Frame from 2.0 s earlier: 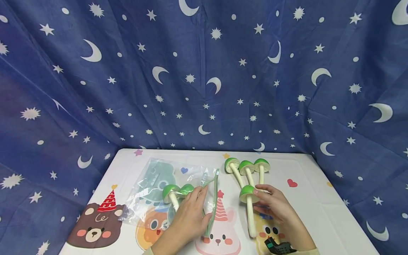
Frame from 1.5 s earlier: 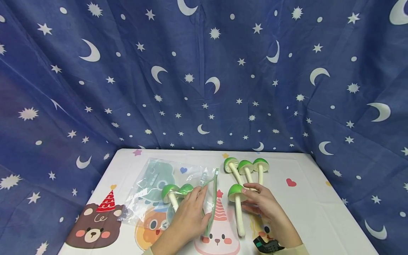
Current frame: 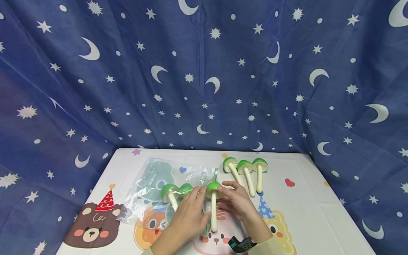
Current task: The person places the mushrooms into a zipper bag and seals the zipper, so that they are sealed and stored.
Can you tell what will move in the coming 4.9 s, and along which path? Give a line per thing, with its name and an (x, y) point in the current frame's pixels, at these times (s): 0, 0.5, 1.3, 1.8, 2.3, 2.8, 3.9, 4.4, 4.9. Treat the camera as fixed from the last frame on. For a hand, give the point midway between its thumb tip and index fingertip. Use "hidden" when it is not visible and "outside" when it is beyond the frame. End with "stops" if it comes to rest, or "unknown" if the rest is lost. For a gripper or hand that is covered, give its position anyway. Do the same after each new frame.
green-capped toy mushroom: (214, 201) (212, 200) (211, 198) (210, 198) (209, 199) (207, 199) (198, 187) stops

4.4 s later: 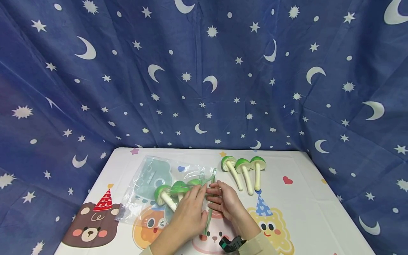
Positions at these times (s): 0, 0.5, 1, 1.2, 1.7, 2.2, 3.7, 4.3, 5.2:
green-capped toy mushroom: (194, 185) (193, 185) (191, 186) stops
right hand: (213, 184) (212, 182) (209, 182) (210, 182) (210, 182) (207, 184) (211, 184) (217, 182) (231, 172)

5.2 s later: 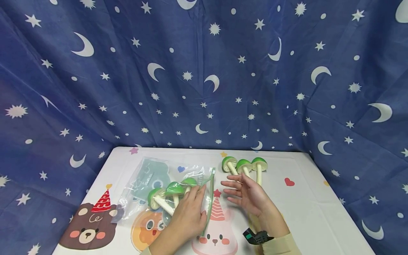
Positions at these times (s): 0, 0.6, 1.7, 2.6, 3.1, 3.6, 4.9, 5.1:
green-capped toy mushroom: (233, 169) (233, 169) (233, 169) (233, 169) (231, 171) (228, 172) (225, 173) (225, 173)
right hand: (232, 174) (238, 167) (239, 152) (236, 146) (231, 150) (229, 151) (224, 162) (224, 162)

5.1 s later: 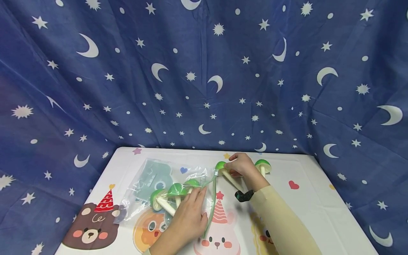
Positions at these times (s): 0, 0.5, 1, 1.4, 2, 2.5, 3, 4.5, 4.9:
green-capped toy mushroom: (228, 175) (226, 175) (225, 176) (225, 174) (228, 171) (230, 174) (231, 177) (225, 199) (219, 201)
right hand: (227, 164) (224, 165) (221, 166) (222, 164) (225, 159) (228, 161) (230, 162) (223, 185) (218, 188)

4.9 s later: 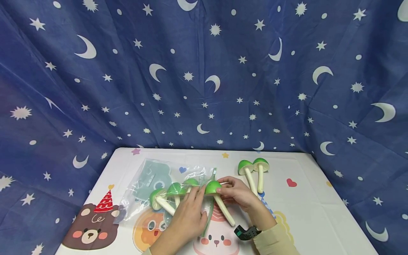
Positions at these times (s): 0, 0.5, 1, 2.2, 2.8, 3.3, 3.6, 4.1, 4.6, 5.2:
green-capped toy mushroom: (218, 199) (215, 200) (214, 201) (209, 199) (208, 197) (208, 197) (207, 196) (206, 190) stops

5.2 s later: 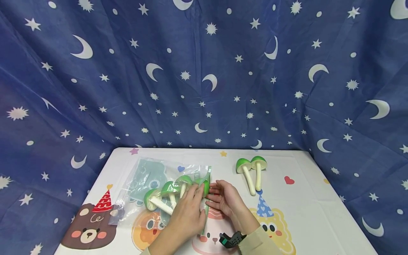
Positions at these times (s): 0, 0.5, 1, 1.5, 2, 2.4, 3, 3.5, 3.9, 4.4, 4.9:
green-capped toy mushroom: (203, 187) (199, 186) (199, 186) (195, 185) (192, 185) (191, 186) (188, 186) stops

